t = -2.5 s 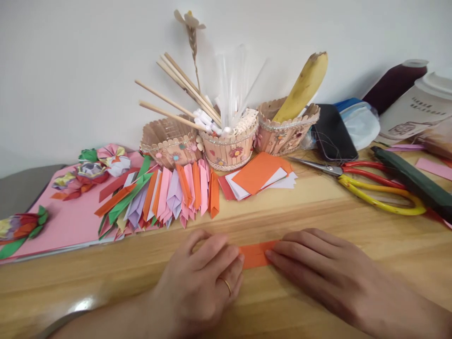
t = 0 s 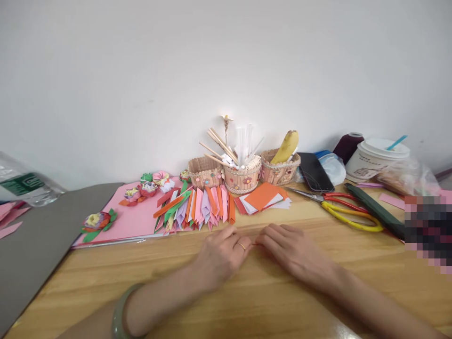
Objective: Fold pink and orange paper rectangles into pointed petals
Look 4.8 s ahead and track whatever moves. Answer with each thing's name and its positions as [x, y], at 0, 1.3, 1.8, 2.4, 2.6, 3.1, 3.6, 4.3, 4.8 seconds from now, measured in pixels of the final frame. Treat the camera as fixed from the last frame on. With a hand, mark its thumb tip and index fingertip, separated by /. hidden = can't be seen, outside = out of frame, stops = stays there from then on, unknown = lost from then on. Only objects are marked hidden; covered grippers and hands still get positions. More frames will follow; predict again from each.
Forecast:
orange paper rectangle: [264, 196] [264, 196] [263, 196] [256, 231] [256, 236] [257, 244] [256, 241] [259, 243] [258, 246]
left hand: [247, 244]/[246, 248] [184, 214]/[196, 207] [244, 230]/[251, 224] [246, 237]/[246, 246] [246, 242]/[250, 250] [238, 246]/[246, 246] [235, 244]/[239, 247] [234, 251]/[241, 253] [234, 244]/[240, 252]
right hand: [264, 243]/[263, 249] [279, 209]/[268, 194] [266, 204]/[264, 207] [275, 240]/[266, 238] [274, 242]/[273, 247] [274, 236]/[280, 245] [271, 231]/[275, 238] [272, 232]/[278, 242] [272, 238]/[276, 245]

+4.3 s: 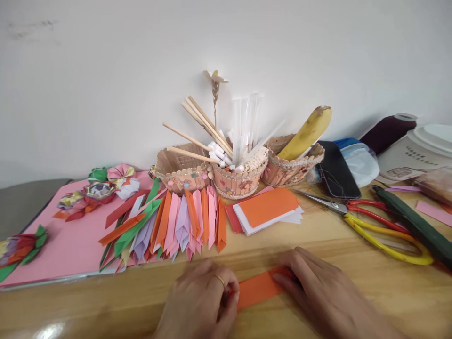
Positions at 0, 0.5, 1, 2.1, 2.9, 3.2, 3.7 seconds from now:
orange paper rectangle: [258, 288] [257, 288] [256, 291] [262, 284] [271, 281] [267, 286] [262, 288]
left hand: [221, 291]/[230, 295] [221, 282]/[229, 293] [226, 283]/[232, 290] [246, 289]/[251, 282] [248, 310]/[267, 290] [252, 321]/[260, 289] [227, 336]/[240, 302]
right hand: [278, 271]/[286, 285] [276, 273]/[282, 285] [275, 277]/[280, 280] [278, 268]/[283, 270] outside/[264, 299] outside/[270, 298] [316, 328]/[296, 280]

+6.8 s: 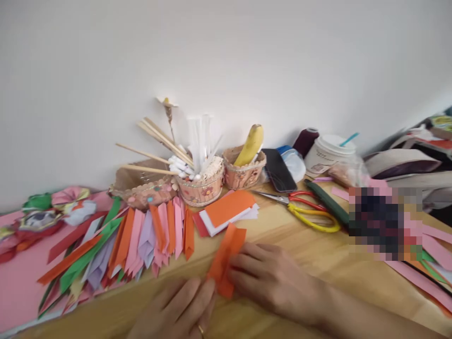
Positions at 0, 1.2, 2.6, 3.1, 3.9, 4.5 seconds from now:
orange paper rectangle: [227, 258] [223, 256] [235, 304] [230, 308] [233, 307] [235, 306]
left hand: [206, 311]/[214, 296] [205, 297]/[215, 295] [203, 310]/[214, 292] [203, 310]/[217, 289] [210, 300]/[220, 285] [209, 298]/[216, 289]
right hand: [232, 281]/[235, 284] [229, 272]/[234, 286] [228, 265]/[230, 271] [232, 284]/[224, 283] [232, 283]/[225, 282] [245, 277]/[226, 286]

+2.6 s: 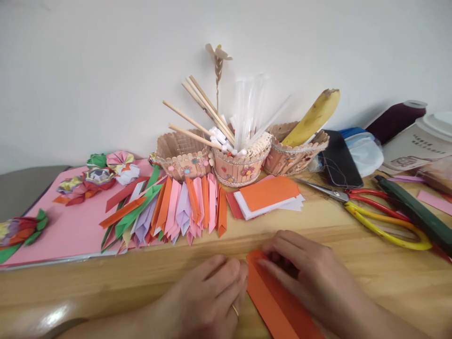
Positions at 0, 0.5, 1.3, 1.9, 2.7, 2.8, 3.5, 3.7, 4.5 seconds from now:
orange paper rectangle: [275, 299] [271, 303] [274, 302] [275, 301] [257, 257] [262, 258] [259, 255] [259, 254] [266, 281]
left hand: [244, 297]/[250, 278] [244, 297]/[253, 277] [249, 288]/[257, 274] [247, 285]/[252, 276] [256, 301]/[254, 295] [255, 300]/[254, 293] [246, 302]/[250, 301] [244, 299]/[251, 296] [245, 284]/[245, 285]
right hand: [265, 255]/[267, 262] [276, 279]/[261, 273] [274, 277]/[261, 272] [289, 275]/[264, 276] [287, 306]/[265, 286] [292, 317]/[266, 293] [272, 269]/[275, 285] [272, 268]/[273, 282] [274, 308]/[254, 299]

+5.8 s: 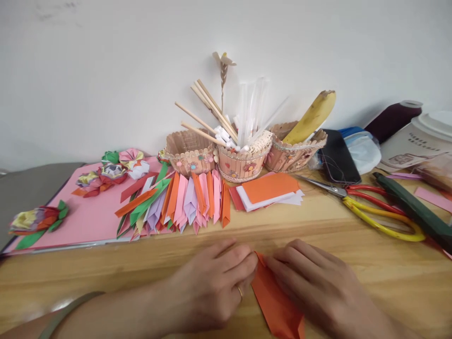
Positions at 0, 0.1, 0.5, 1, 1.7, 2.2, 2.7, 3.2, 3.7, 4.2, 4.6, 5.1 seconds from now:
orange paper rectangle: [277, 298] [276, 298] [277, 301] [277, 301] [257, 253] [256, 252] [257, 249] [259, 248] stops
left hand: [250, 277]/[259, 267] [251, 273]/[260, 265] [251, 274]/[258, 266] [251, 276]/[260, 267] [241, 258]/[240, 252] [243, 256]/[239, 259] [243, 258]/[240, 260] [247, 255]/[240, 258] [243, 249]/[241, 259] [239, 245]/[238, 255] [239, 247]/[238, 255] [236, 247]/[237, 255]
right hand: [280, 272]/[267, 271] [283, 276]/[268, 272] [282, 282]/[269, 278] [281, 270]/[264, 268] [285, 251]/[271, 236] [283, 261]/[278, 261] [283, 260]/[276, 258] [287, 257]/[276, 257] [282, 257]/[283, 269] [282, 249]/[279, 259] [281, 247]/[281, 258] [281, 247]/[285, 260]

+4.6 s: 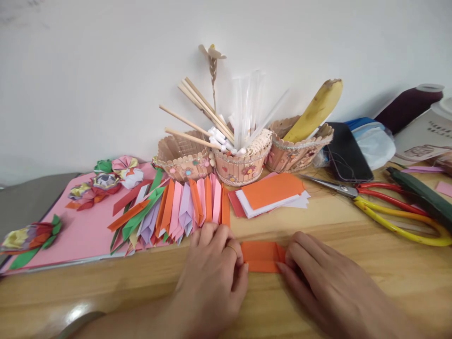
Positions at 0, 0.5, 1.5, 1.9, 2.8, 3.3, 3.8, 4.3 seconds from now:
orange paper rectangle: [261, 256] [261, 256] [261, 259] [265, 280] [290, 302] [271, 266] [269, 264] [269, 260]
left hand: [240, 259]/[239, 268] [237, 260]/[238, 269] [237, 284]/[242, 271] [252, 280]/[249, 252] [273, 320]/[277, 316] [251, 270]/[251, 271] [249, 269]/[249, 276] [256, 269]/[251, 279]

